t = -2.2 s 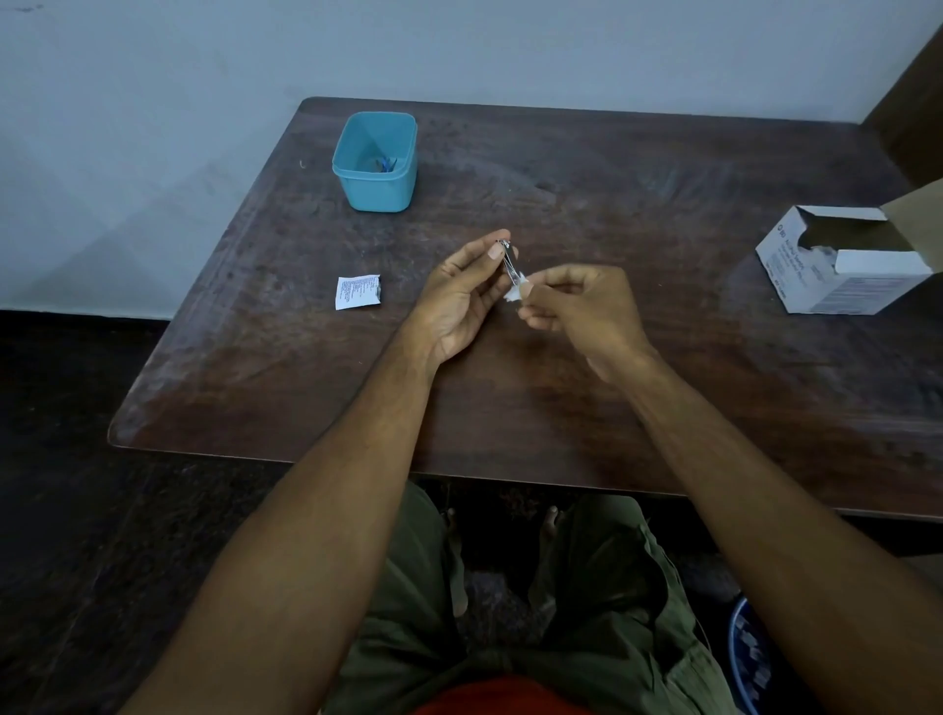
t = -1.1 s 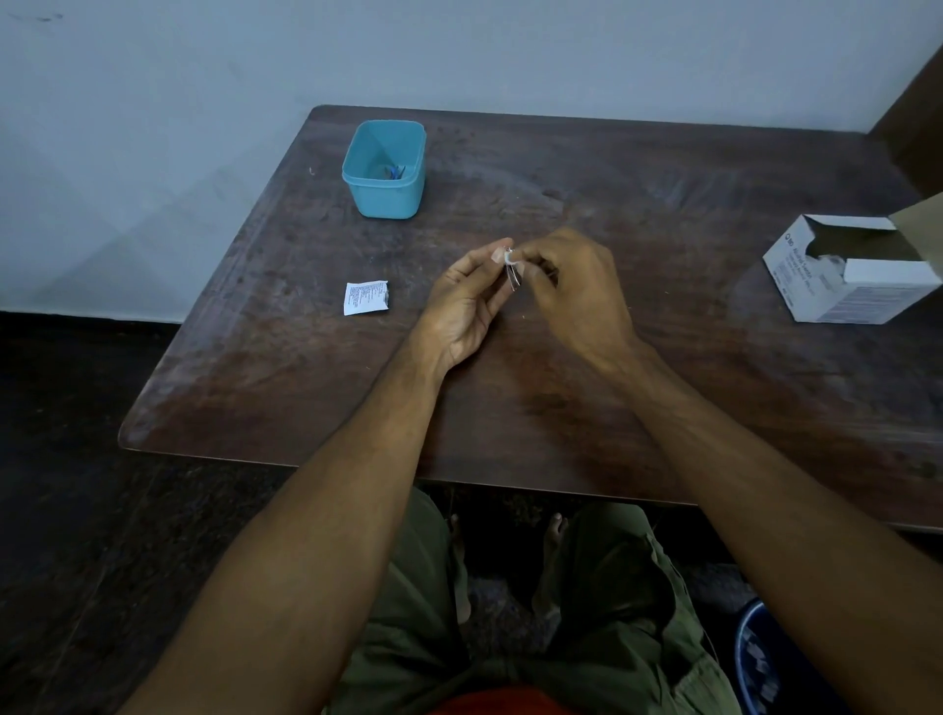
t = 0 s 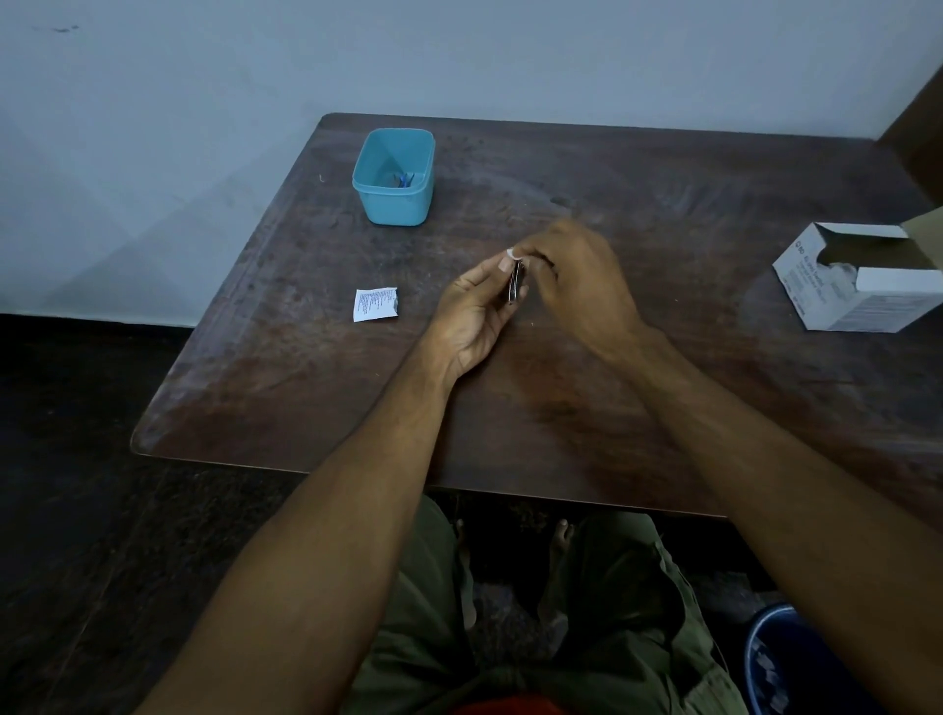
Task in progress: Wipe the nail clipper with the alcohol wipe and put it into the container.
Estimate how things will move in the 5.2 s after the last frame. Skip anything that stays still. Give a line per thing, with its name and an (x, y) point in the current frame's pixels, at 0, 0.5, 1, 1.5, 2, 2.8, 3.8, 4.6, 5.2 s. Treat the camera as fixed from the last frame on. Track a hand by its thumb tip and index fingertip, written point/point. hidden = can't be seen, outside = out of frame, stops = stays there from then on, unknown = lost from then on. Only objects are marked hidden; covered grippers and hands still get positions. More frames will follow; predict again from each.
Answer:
small white alcohol wipe: (513, 255) (520, 255) (509, 269) (507, 265) (501, 267) (537, 297) (510, 277) (513, 279) (523, 305)
left hand: (510, 265)/(524, 253) (510, 263)/(522, 252) (506, 264)/(511, 255) (504, 263)/(512, 260) (501, 265)/(506, 264) (520, 274)/(524, 265) (506, 265)/(515, 263) (512, 273)/(517, 267) (517, 270)/(522, 268)
right hand: (529, 257)/(515, 253) (536, 258)/(522, 252) (525, 275)/(512, 264) (524, 264)/(509, 256) (515, 268)/(505, 261) (541, 295)/(538, 291) (525, 282)/(515, 273) (523, 279)/(514, 278) (530, 304)/(525, 299)

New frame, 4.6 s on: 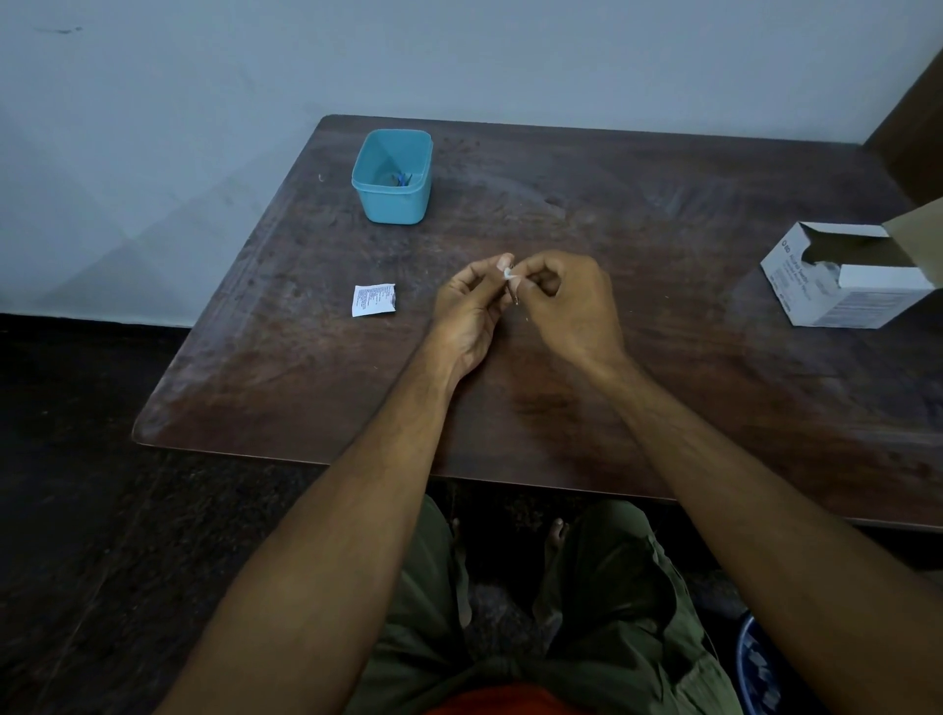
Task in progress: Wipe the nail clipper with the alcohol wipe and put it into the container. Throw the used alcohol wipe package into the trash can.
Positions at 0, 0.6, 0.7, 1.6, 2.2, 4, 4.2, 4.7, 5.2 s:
metal nail clipper: (511, 288) (517, 283) (523, 285) (478, 257) (397, 156) hidden hidden hidden hidden
small white alcohol wipe: (508, 274) (518, 300) (525, 300) (514, 252) (488, 199) (458, 196) (455, 209) (427, 286) (414, 300)
white printed wipe packet: (374, 299) (374, 299) (374, 299) (374, 299) (374, 299) (374, 299) (374, 299) (377, 302) (399, 295)
left hand: (508, 269)/(513, 263) (512, 266)/(517, 265) (516, 272)/(522, 264) (473, 265)/(475, 258) (397, 164)/(393, 160) (388, 154)/(375, 152) (381, 140)/(382, 153) (373, 296)/(354, 287) (389, 286)/(382, 283)
right hand: (518, 274)/(509, 273) (525, 299)/(520, 294) (532, 299)/(528, 295) (522, 254)/(522, 247) (496, 199)/(496, 194) (465, 189)/(462, 187) (461, 206)/(461, 202) (434, 282)/(431, 281) (420, 294)/(415, 289)

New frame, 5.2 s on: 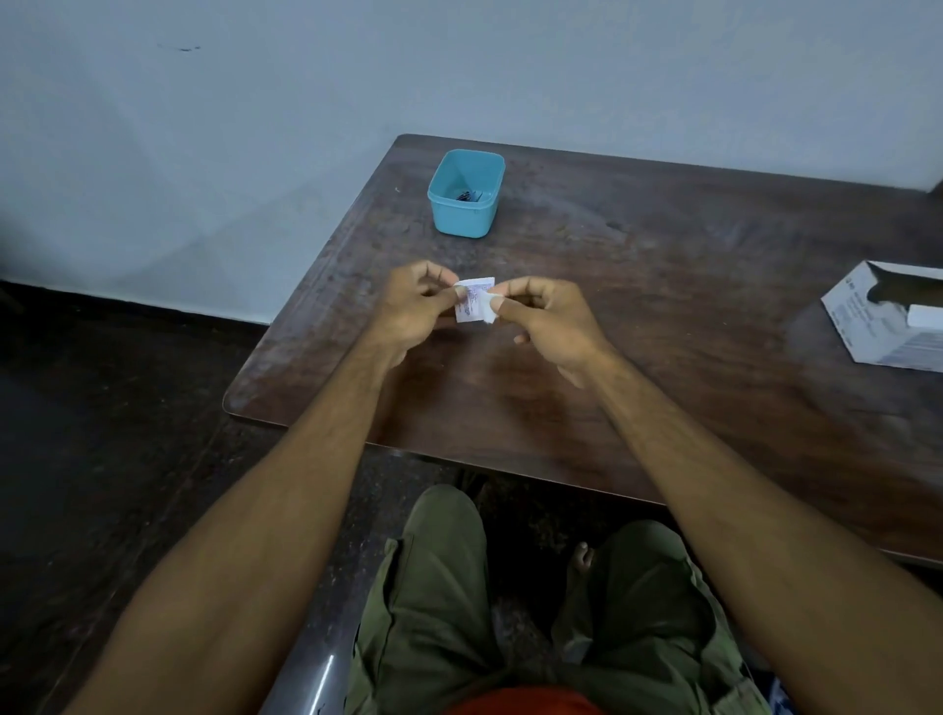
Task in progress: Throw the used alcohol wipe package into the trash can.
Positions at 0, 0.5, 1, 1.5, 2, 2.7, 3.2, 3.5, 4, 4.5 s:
small white alcohol wipe: (488, 305) (505, 312) (529, 312) hidden hidden hidden hidden hidden hidden hidden
white printed wipe packet: (473, 299) (499, 312) (519, 314) (544, 334) (568, 346) (584, 347) (590, 353) (601, 355) (634, 354) (687, 382)
left hand: (461, 292)/(455, 287) (488, 299)/(488, 292) (514, 315)/(506, 290) (528, 332)/(529, 320) (558, 323)/(557, 331) (578, 344)/(574, 331) (578, 346)/(580, 344) (586, 350)/(588, 349) (621, 347)/(628, 347) (662, 358)/(688, 375)
right hand: (493, 300)/(490, 295) (514, 300)/(510, 298) (529, 305)/(538, 292) (554, 328)/(551, 319) (588, 338)/(573, 328) (597, 330)/(591, 326) (599, 344)/(599, 341) (600, 357)/(606, 349) (635, 367)/(621, 355) (681, 393)/(681, 378)

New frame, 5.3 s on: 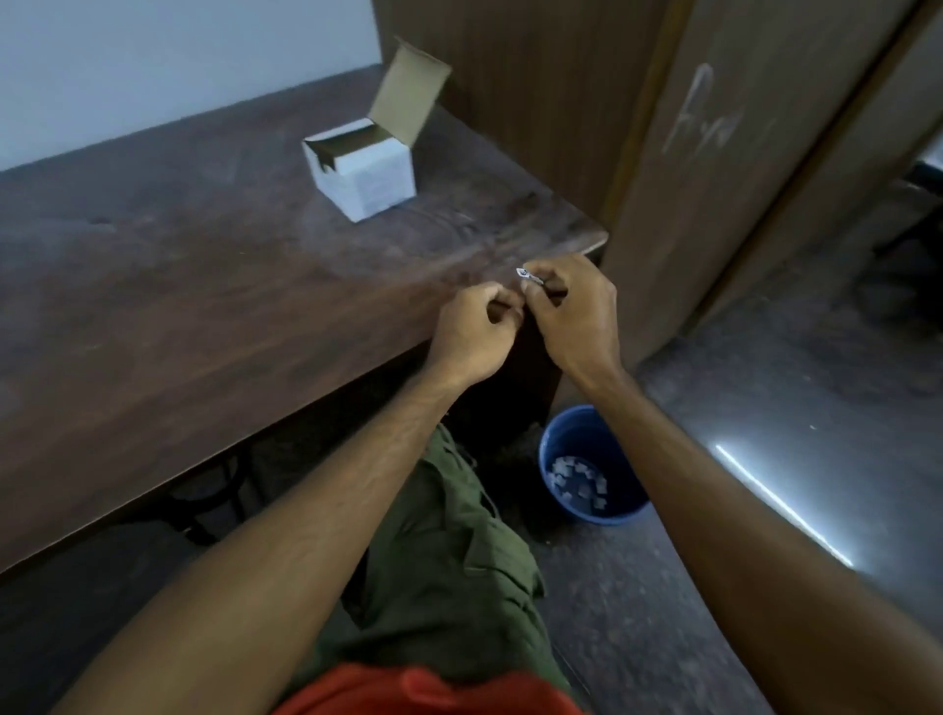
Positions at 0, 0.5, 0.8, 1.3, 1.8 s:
white printed wipe packet: (529, 276) (636, 365) hidden hidden hidden
left hand: (517, 311)/(524, 307) (596, 394)/(597, 340) (594, 430)/(601, 382) (591, 439)/(600, 394) (585, 443)/(593, 401)
right hand: (532, 280)/(525, 269) (639, 366)/(647, 361) (637, 431)/(632, 426) (611, 464)/(616, 447) (609, 465)/(610, 458)

